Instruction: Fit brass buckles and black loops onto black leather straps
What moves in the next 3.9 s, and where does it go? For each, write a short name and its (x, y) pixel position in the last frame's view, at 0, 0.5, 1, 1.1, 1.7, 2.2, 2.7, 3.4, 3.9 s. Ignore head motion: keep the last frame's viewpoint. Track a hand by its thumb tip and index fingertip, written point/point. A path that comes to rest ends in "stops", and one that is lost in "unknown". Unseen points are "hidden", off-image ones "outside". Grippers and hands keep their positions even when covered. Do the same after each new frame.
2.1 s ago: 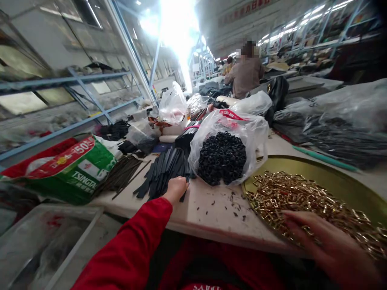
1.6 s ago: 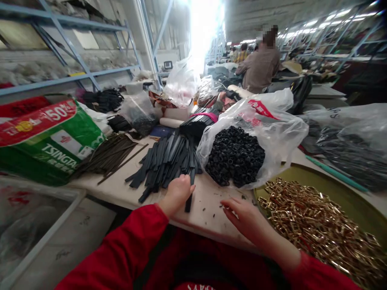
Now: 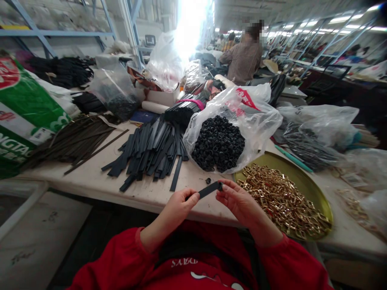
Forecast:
black leather strap: (202, 193) (211, 213) (215, 197) (218, 198) (215, 194) (214, 191) (206, 196) (210, 203) (212, 204)
brass buckle: hidden hidden hidden hidden hidden (223, 193) (219, 206) (214, 200) (212, 208)
small black loop: (220, 186) (213, 211) (215, 197) (216, 195) hidden hidden hidden hidden hidden
left hand: (199, 194)/(199, 202) (209, 218)/(206, 227) (204, 193)/(201, 182) (209, 196)/(204, 179) (217, 196)/(217, 201) (221, 195)/(218, 196) (212, 201)/(213, 203) (214, 206)/(214, 211) (212, 206)/(209, 213)
right hand: (222, 186)/(220, 182) (215, 213)/(212, 210) (215, 205)/(214, 204) (218, 196)/(219, 195) (240, 181)/(243, 181) (222, 198)/(224, 201) (217, 218)/(210, 195) (218, 200)/(216, 198) (215, 204)/(215, 207)

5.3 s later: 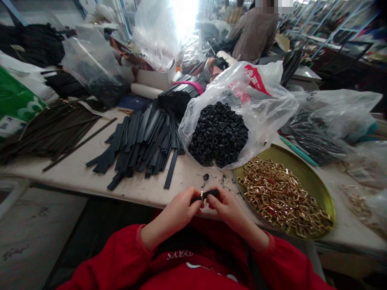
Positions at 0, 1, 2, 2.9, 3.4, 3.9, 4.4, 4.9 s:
black leather strap: (198, 198) (191, 200) (200, 210) (211, 220) (192, 189) (195, 183) stops
black leather strap: (171, 169) (171, 169) (171, 169) (171, 169) (172, 172) (174, 174) (187, 193) (200, 187)
brass buckle: (202, 196) hidden (209, 204) hidden hidden (221, 184) stops
small black loop: (206, 176) (206, 188) (207, 209) hidden hidden hidden hidden hidden
small black loop: hidden hidden hidden hidden hidden hidden (208, 164) (219, 174)
left hand: (202, 202)/(202, 202) (198, 194)/(199, 197) (205, 207)/(197, 200) (213, 227)/(214, 218) (186, 169)/(182, 170) (168, 192)/(174, 183) (189, 192)/(194, 192) (196, 194)/(198, 200)
right hand: (208, 196)/(207, 199) (211, 187)/(211, 190) (210, 211)/(209, 210) (215, 219)/(211, 219) (212, 186)/(211, 183) (226, 168)/(222, 164) (207, 165)/(211, 167) (217, 179)/(215, 177)

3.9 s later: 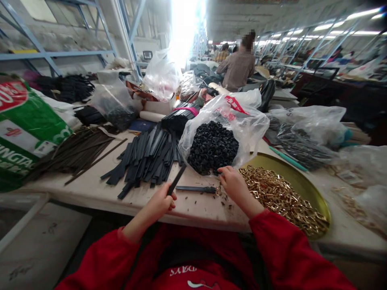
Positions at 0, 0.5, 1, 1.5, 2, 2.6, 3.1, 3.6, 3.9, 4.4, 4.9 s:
black leather strap: (175, 182) (187, 197) (197, 190) (203, 203) (207, 200) (211, 198) (209, 201) (210, 207) (210, 206) (207, 213) (202, 188)
brass buckle: hidden hidden hidden hidden hidden (239, 181) (214, 196) (212, 208) (205, 206) (208, 210) hidden
small black loop: hidden (205, 172) (212, 177) (210, 197) hidden hidden hidden hidden hidden hidden hidden
left hand: (170, 197)/(176, 189) (189, 195)/(193, 196) (194, 195)/(197, 202) (200, 207)/(199, 216) (209, 201)/(212, 201) (216, 197)/(215, 204) (214, 202)/(216, 207) (213, 210)/(211, 217) (210, 208)/(208, 218) (212, 214)/(207, 220) (206, 191)/(206, 194)
right hand: (220, 175)/(217, 172) (204, 173)/(208, 175) (210, 181)/(209, 181) (213, 196)/(211, 194) (236, 189)/(232, 186) (238, 181)/(241, 182) (219, 194)/(217, 197) (218, 199)/(216, 206) (213, 208)/(214, 207) (212, 210)/(217, 210) (218, 172)/(219, 174)

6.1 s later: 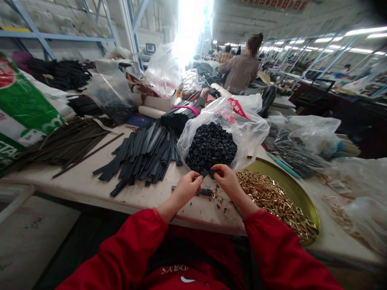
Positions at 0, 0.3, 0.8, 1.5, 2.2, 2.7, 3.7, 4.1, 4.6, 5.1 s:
black leather strap: (201, 176) (201, 174) (201, 176) (203, 185) (203, 193) (199, 199) (203, 210) (205, 223) (202, 211) (190, 197)
brass buckle: hidden hidden hidden hidden hidden (202, 199) (216, 205) hidden hidden hidden
small black loop: (212, 171) (212, 171) (211, 173) (206, 184) (207, 193) (207, 198) (208, 210) (209, 224) hidden hidden
left hand: (203, 178)/(202, 181) (202, 176)/(202, 179) (201, 177)/(201, 181) (204, 186)/(203, 192) (206, 197)/(205, 204) (201, 201)/(203, 192) (207, 217)/(205, 214) (210, 227)/(209, 223) (204, 214)/(201, 226) (173, 156)/(174, 159)
right hand: (216, 173)/(212, 168) (215, 172)/(212, 170) (215, 175)/(212, 173) (211, 186)/(204, 179) (209, 194)/(207, 185) (207, 197)/(204, 195) (211, 206)/(212, 202) (210, 222)/(209, 224) (206, 211)/(203, 209) (206, 185)/(206, 188)

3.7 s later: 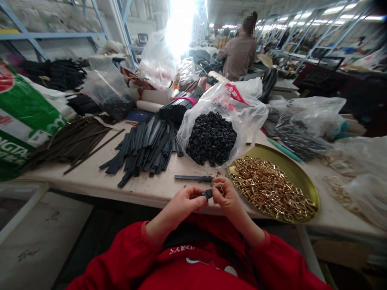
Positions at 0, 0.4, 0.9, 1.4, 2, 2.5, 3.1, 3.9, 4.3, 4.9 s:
black leather strap: (205, 194) (208, 201) (200, 187) (191, 174) (185, 182) stops
black leather strap: hidden hidden hidden hidden hidden (183, 190) (195, 190) (205, 184) (212, 188) (213, 181)
brass buckle: (216, 188) hidden hidden hidden (217, 180) stops
small black loop: (209, 193) (210, 206) hidden hidden hidden hidden hidden hidden hidden hidden
small black loop: hidden hidden hidden hidden hidden hidden (209, 168) (209, 182) hidden hidden
left hand: (208, 199)/(206, 197) (211, 208)/(210, 205) (206, 198)/(203, 208) (174, 147)/(175, 150) (180, 157)/(181, 160) (195, 170)/(197, 174) (205, 172)/(205, 177) (209, 186)/(208, 194) (211, 188)/(211, 181) (213, 182)/(212, 187)
right hand: (211, 190)/(213, 186) (212, 204)/(210, 206) (208, 195)/(205, 193) (207, 172)/(207, 175) (209, 162)/(213, 162) (209, 160)/(210, 160) (211, 164)/(210, 167) (212, 180)/(210, 179) (217, 187)/(213, 187) (234, 175)/(233, 176)

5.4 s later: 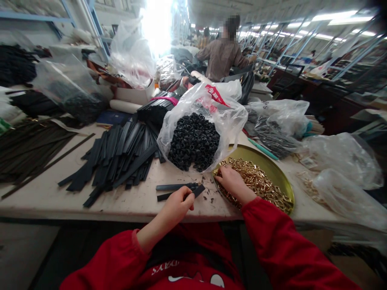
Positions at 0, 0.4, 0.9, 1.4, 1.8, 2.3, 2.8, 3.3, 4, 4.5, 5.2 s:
black leather strap: (193, 194) (189, 191) (188, 189) (183, 189) (187, 199) (186, 207) (189, 201) (190, 205) (179, 181) (182, 192) (183, 203)
brass buckle: hidden (211, 178) (198, 192) (193, 194) (195, 193) (192, 204) (190, 206) (186, 207) hidden hidden (185, 204)
small black loop: hidden hidden hidden hidden hidden hidden hidden hidden (193, 164) (191, 188) (189, 199)
left hand: (192, 196)/(192, 203) (191, 191)/(194, 195) (194, 191)/(195, 190) (191, 194)/(190, 197) (189, 204)/(190, 212) (190, 209)/(192, 215) (190, 205)/(187, 210) (191, 208)/(184, 216) (182, 181)/(182, 185) (185, 193)/(185, 200) (187, 206)/(191, 199)
right hand: (216, 176)/(219, 174) (212, 178)/(211, 181) (194, 196)/(189, 188) (189, 201)/(185, 191) (196, 193)/(194, 189) (195, 198)/(194, 195) (194, 195)/(192, 202) (189, 209)/(193, 211) (192, 165)/(193, 167) (193, 185)/(193, 184) (190, 196)/(191, 198)

